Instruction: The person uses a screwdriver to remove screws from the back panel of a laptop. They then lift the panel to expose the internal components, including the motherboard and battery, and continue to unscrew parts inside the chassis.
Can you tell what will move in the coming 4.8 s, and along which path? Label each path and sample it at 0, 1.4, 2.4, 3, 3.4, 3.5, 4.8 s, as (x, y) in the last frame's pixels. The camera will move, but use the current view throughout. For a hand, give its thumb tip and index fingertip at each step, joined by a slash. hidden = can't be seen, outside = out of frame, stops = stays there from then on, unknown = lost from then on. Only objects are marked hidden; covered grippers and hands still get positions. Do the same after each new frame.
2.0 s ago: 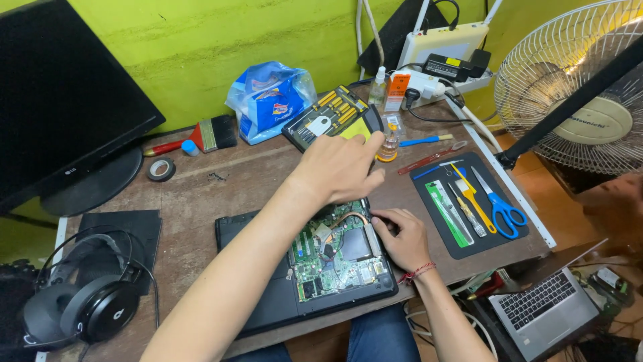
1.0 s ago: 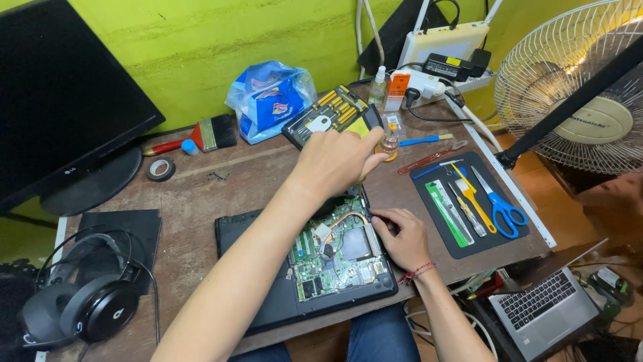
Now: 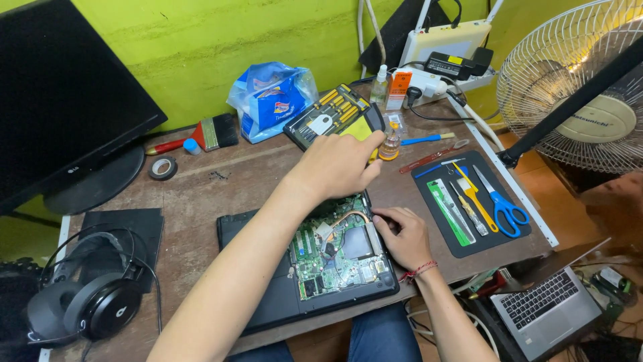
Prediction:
left hand: (381, 159)/(375, 149) (381, 160)/(376, 152) (375, 162)/(371, 145) (375, 161)/(372, 152) (365, 168)/(370, 151) (361, 167)/(370, 151) (376, 167)/(373, 146)

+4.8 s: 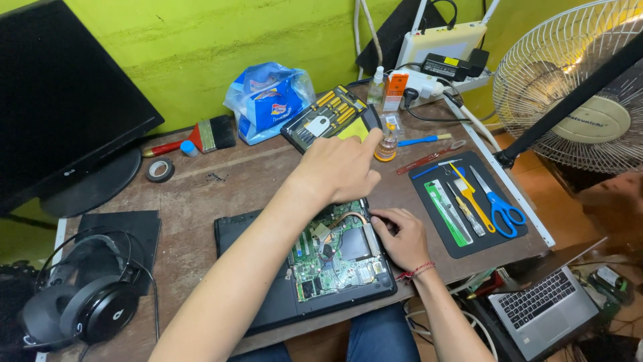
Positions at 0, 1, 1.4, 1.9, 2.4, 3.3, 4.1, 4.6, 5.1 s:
yellow and black screwdriver: hidden hidden hidden (360, 172) (359, 173) (377, 158) (397, 152) (372, 157) (363, 164)
left hand: (373, 168)/(370, 147) (375, 164)/(375, 151) (365, 172)/(378, 150) (380, 160)/(346, 148) (365, 132)/(338, 153) (395, 158)/(366, 154) (353, 188)/(355, 182) (353, 189)/(357, 181) (355, 196)/(361, 179)
right hand: (375, 219)/(370, 214) (374, 218)/(369, 214) (374, 220)/(370, 214) (374, 219)/(371, 214) (375, 219)/(370, 213) (369, 168)/(371, 152) (387, 160)/(408, 125) (361, 170)/(371, 133) (369, 154)/(360, 145)

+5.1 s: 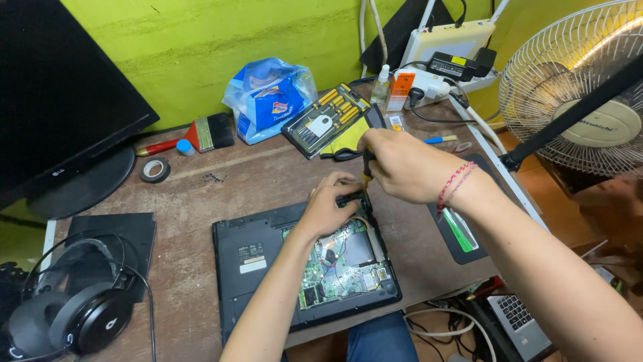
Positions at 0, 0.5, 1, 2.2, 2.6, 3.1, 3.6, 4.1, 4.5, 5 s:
yellow and black screwdriver: (368, 171) (373, 178) (371, 185) hidden (372, 185) (387, 172) (384, 173) (399, 206) (385, 221) (385, 223)
left hand: (357, 202)/(364, 185) (367, 197)/(369, 189) (346, 184)/(352, 175) (342, 185)/(351, 179) (341, 185)/(349, 179) (344, 192)/(351, 183) (354, 200)/(356, 192) (219, 183)/(220, 178) (217, 187)/(217, 182) (208, 191)/(207, 185)
right hand: (374, 162)/(365, 152) (385, 177)/(375, 174) (380, 174)/(381, 173) (377, 185)/(372, 174) (382, 176)/(378, 171) (391, 181)/(395, 168) (385, 179)/(387, 165) (396, 211)/(396, 201) (382, 223)/(384, 216) (382, 224)/(383, 218)

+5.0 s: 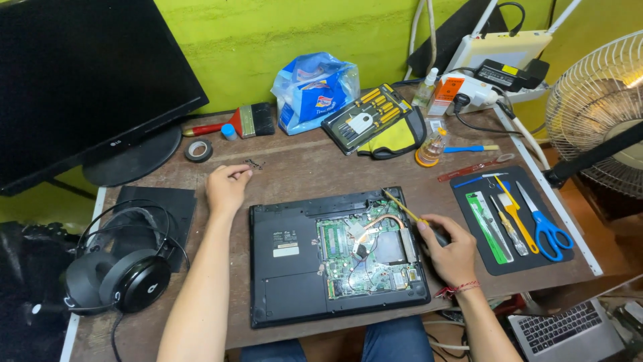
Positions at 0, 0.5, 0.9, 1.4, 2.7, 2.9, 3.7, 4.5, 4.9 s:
yellow and black screwdriver: (423, 223) (437, 209) (450, 192) (444, 197) (431, 210) (429, 213) (446, 204) (443, 205) (432, 206)
black laptop with exposed motherboard: (337, 254) (337, 254) (337, 254) (337, 254) (337, 254) (336, 257) (321, 238) (320, 240) (324, 245)
left hand: (249, 175)/(248, 169) (317, 202)/(319, 195) (350, 208)/(352, 207) (348, 214)/(349, 215) (261, 231)/(247, 214) (264, 233)/(251, 224) (244, 223)/(227, 202) (244, 225)/(228, 205) (247, 228)/(236, 212)
right hand: (420, 225)/(421, 218) (436, 215)/(445, 203) (456, 199)/(460, 181) (453, 204)/(454, 187) (423, 216)/(425, 240) (401, 228)/(412, 234) (399, 218)/(425, 227) (398, 219)/(422, 229) (393, 220)/(413, 230)

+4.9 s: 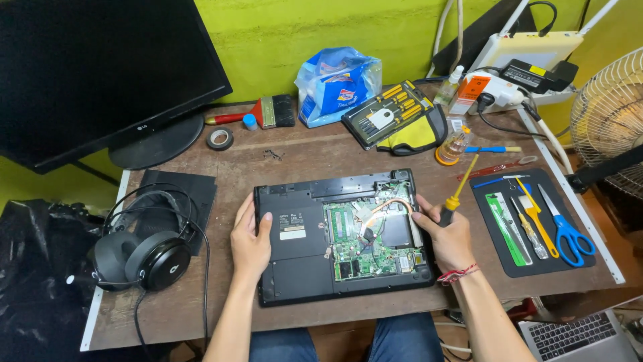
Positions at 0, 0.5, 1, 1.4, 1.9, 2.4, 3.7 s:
yellow and black screwdriver: (453, 201) (441, 200) (438, 201) (434, 203) (442, 205) (438, 207) (447, 242)
left hand: (268, 213)/(256, 198) (266, 217)/(257, 203) (269, 217)/(257, 207) (269, 218)/(257, 208) (268, 220)/(256, 209) (267, 226)/(254, 212) (291, 245)/(273, 216)
right hand: (412, 214)/(432, 224) (407, 215)/(424, 224) (409, 216)/(423, 226) (407, 217)/(423, 227) (432, 208)/(418, 215) (435, 215)/(433, 226) (457, 245)/(460, 249)

